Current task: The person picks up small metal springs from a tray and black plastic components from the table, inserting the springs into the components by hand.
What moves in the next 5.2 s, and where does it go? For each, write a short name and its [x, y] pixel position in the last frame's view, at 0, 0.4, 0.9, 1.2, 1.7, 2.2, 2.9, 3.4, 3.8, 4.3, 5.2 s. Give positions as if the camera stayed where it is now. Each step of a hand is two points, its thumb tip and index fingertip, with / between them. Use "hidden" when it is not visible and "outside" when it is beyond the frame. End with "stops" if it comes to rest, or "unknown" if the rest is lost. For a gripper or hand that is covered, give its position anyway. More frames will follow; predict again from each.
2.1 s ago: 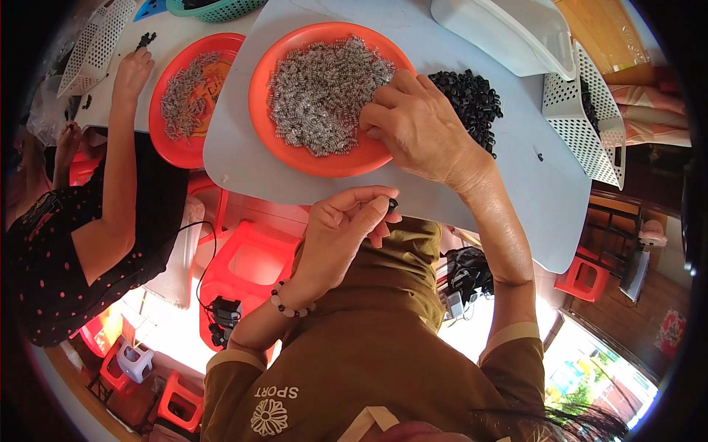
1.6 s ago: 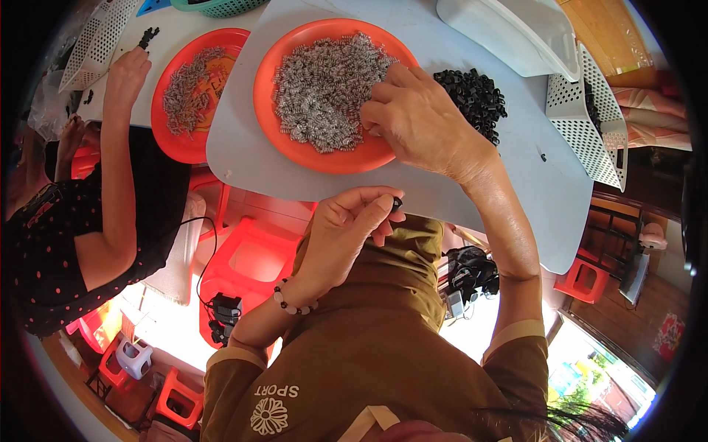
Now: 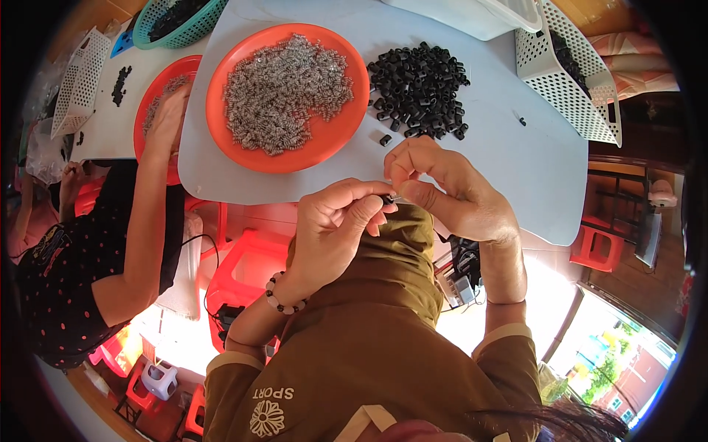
black plastic cord-lock barrel: [386, 200] [392, 202] [403, 205] [409, 207] [426, 202] [415, 198] [399, 193] [414, 195] [421, 218] [419, 236] hidden
small metal spring: [395, 194] [403, 201] [409, 203] [416, 206] [432, 200] hidden hidden hidden hidden hidden hidden
black plastic cord-lock plunger: hidden hidden hidden hidden hidden hidden [459, 84] [454, 166] [432, 220] [425, 236] hidden
left hand: [378, 198]/[392, 187] [385, 199]/[398, 194] [397, 205]/[409, 198] [400, 206]/[412, 203] [420, 202]/[433, 194] [409, 203]/[423, 197] [396, 196]/[401, 183] [413, 204]/[413, 182] [416, 226]/[418, 209] [411, 239]/[413, 229] [413, 211]/[418, 193]
right hand: [407, 189]/[408, 188] [408, 189]/[409, 192] [413, 197]/[415, 198] [420, 202]/[419, 198] [430, 198]/[433, 188] [421, 209]/[422, 197] [468, 87]/[469, 81] [459, 164]/[461, 160] [439, 223]/[440, 214] [428, 241]/[433, 235] [598, 71]/[603, 69]

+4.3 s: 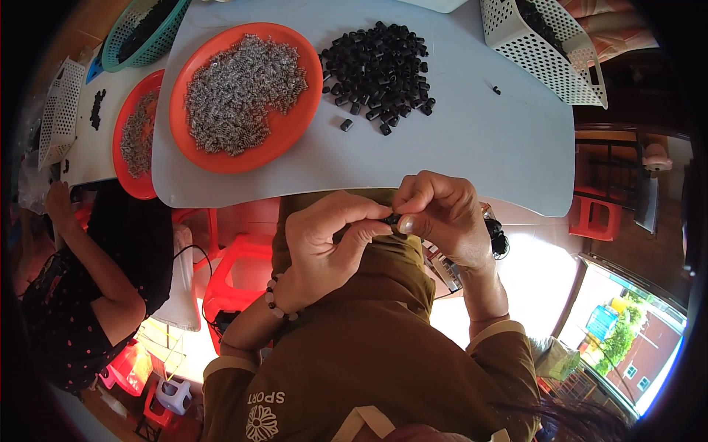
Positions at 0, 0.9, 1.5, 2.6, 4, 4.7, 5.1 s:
black plastic cord-lock barrel: hidden hidden [427, 69] [300, 177] [324, 195] [304, 183] [299, 184]
left hand: [381, 224]/[381, 213] [380, 193]/[385, 174] [359, 181]/[367, 173] [287, 177]/[298, 162] [308, 185]/[332, 170] [286, 185]/[303, 168] [285, 188]/[300, 168]
right hand: [399, 224]/[404, 216] [570, 27]/[576, 24] [434, 72]/[433, 62] [304, 145]/[285, 135] [338, 177]/[320, 171] [288, 121]/[281, 118] [290, 118]/[286, 112]

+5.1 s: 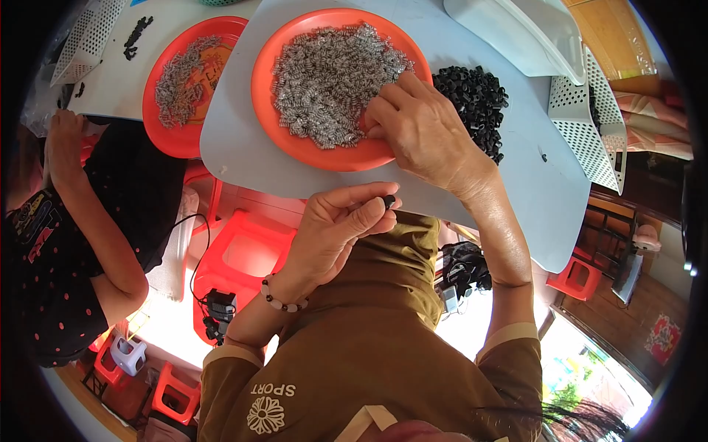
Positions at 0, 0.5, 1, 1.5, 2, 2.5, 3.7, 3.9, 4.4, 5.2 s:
black plastic cord-lock barrel: [388, 201] [411, 210] [428, 220] [427, 214] [428, 221] [426, 222] [429, 209] [426, 204] [431, 208] [438, 212]
small metal spring: hidden [425, 210] [449, 213] [442, 219] [439, 222] [433, 220] hidden hidden hidden hidden
left hand: [375, 202]/[390, 185] [402, 210]/[414, 197] [419, 216]/[434, 209] [415, 209]/[417, 214] [417, 217]/[426, 216] [417, 222]/[423, 215] [424, 208]/[431, 202] [420, 204]/[428, 199] [424, 208]/[432, 204] [432, 216]/[437, 205]
right hand: [385, 129]/[383, 122] [435, 200]/[424, 197] [460, 204]/[447, 202] [450, 221]/[446, 219] [446, 218]/[444, 219] [438, 223]/[440, 209] [511, 125]/[507, 116] [501, 121]/[498, 111] [515, 127]/[517, 121] [520, 125]/[515, 118]

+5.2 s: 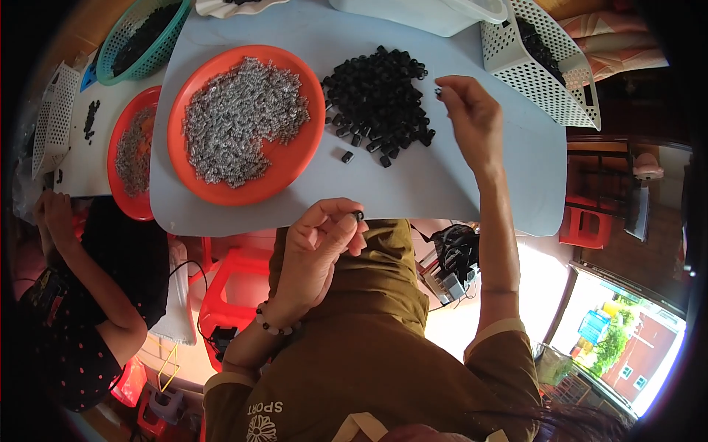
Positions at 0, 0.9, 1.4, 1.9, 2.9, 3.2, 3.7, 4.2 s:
black plastic cord-lock barrel: [358, 215] [361, 225] [359, 237] [366, 246] [377, 246] [382, 246] [392, 264] [365, 264]
black plastic cord-lock plunger: [439, 93] [368, 227] [371, 237] [377, 245] hidden hidden [406, 266] [374, 264]
left hand: [350, 222]/[358, 208] [353, 230]/[358, 210] [356, 247]/[356, 225] [362, 254]/[363, 238] [373, 254]/[375, 232] [379, 252]/[377, 235] [385, 268]/[389, 250] [360, 268]/[360, 253]
right hand: [443, 92]/[436, 87] [372, 223]/[371, 215] [378, 240]/[374, 228] [384, 242]/[378, 233] [408, 261]/[404, 257] [410, 264]/[406, 260] [413, 269]/[409, 262] [378, 267]/[379, 258]

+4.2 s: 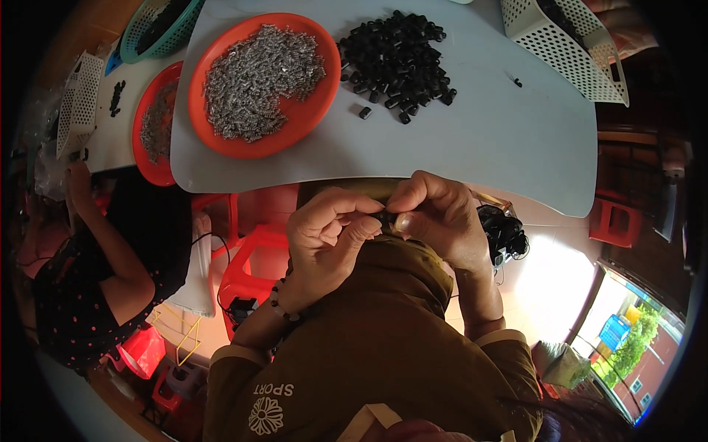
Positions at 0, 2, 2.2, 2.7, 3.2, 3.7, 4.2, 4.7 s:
black plastic cord-lock barrel: [381, 219] [355, 214] [346, 205] [350, 197] [360, 199] [340, 213] [359, 218] [363, 226]
black plastic cord-lock plunger: [391, 219] [367, 213] [366, 207] [363, 194] [378, 183] [366, 210] [372, 217] [371, 225]
left hand: [375, 223]/[376, 206] [347, 217]/[351, 205] [339, 210]/[348, 195] [340, 206]/[349, 191] [345, 206]/[354, 192] [335, 221]/[338, 203] [352, 227]/[353, 207] [352, 225]/[354, 218]
right hand: [395, 222]/[396, 212] [370, 218]/[368, 208] [364, 207]/[360, 204] [366, 196]/[372, 189] [376, 186]/[382, 175] [371, 211]/[371, 200] [381, 218]/[376, 208] [374, 226]/[377, 220]

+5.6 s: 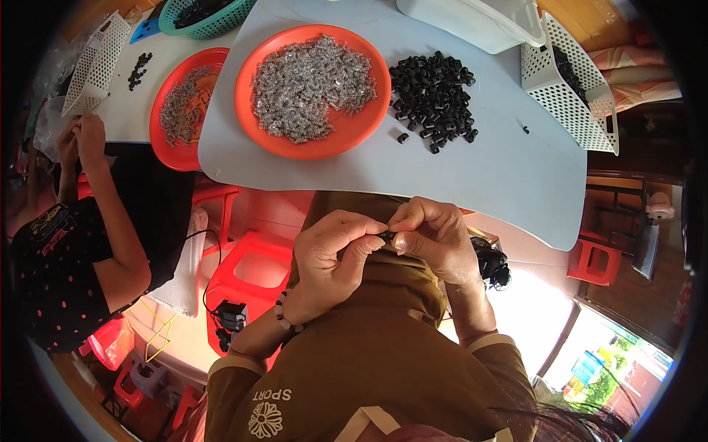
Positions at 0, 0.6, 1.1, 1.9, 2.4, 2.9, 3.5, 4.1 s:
black plastic cord-lock barrel: [385, 236] hidden hidden [386, 215] [388, 222] [391, 228] [388, 228] [404, 187]
black plastic cord-lock plunger: [392, 236] hidden hidden hidden hidden hidden hidden [422, 179]
left hand: [376, 236]/[380, 228] [374, 232]/[392, 225] [380, 217]/[391, 205] [372, 222]/[384, 204] [381, 239]/[377, 229] [367, 231]/[391, 216] [377, 236]/[389, 217] [405, 195]/[406, 180]
right hand: [394, 237]/[396, 233] [402, 236]/[413, 229] [408, 213]/[405, 201] [403, 218]/[371, 207] [401, 221]/[376, 216] [405, 229]/[375, 225] [399, 220]/[372, 231] [427, 183]/[428, 178]

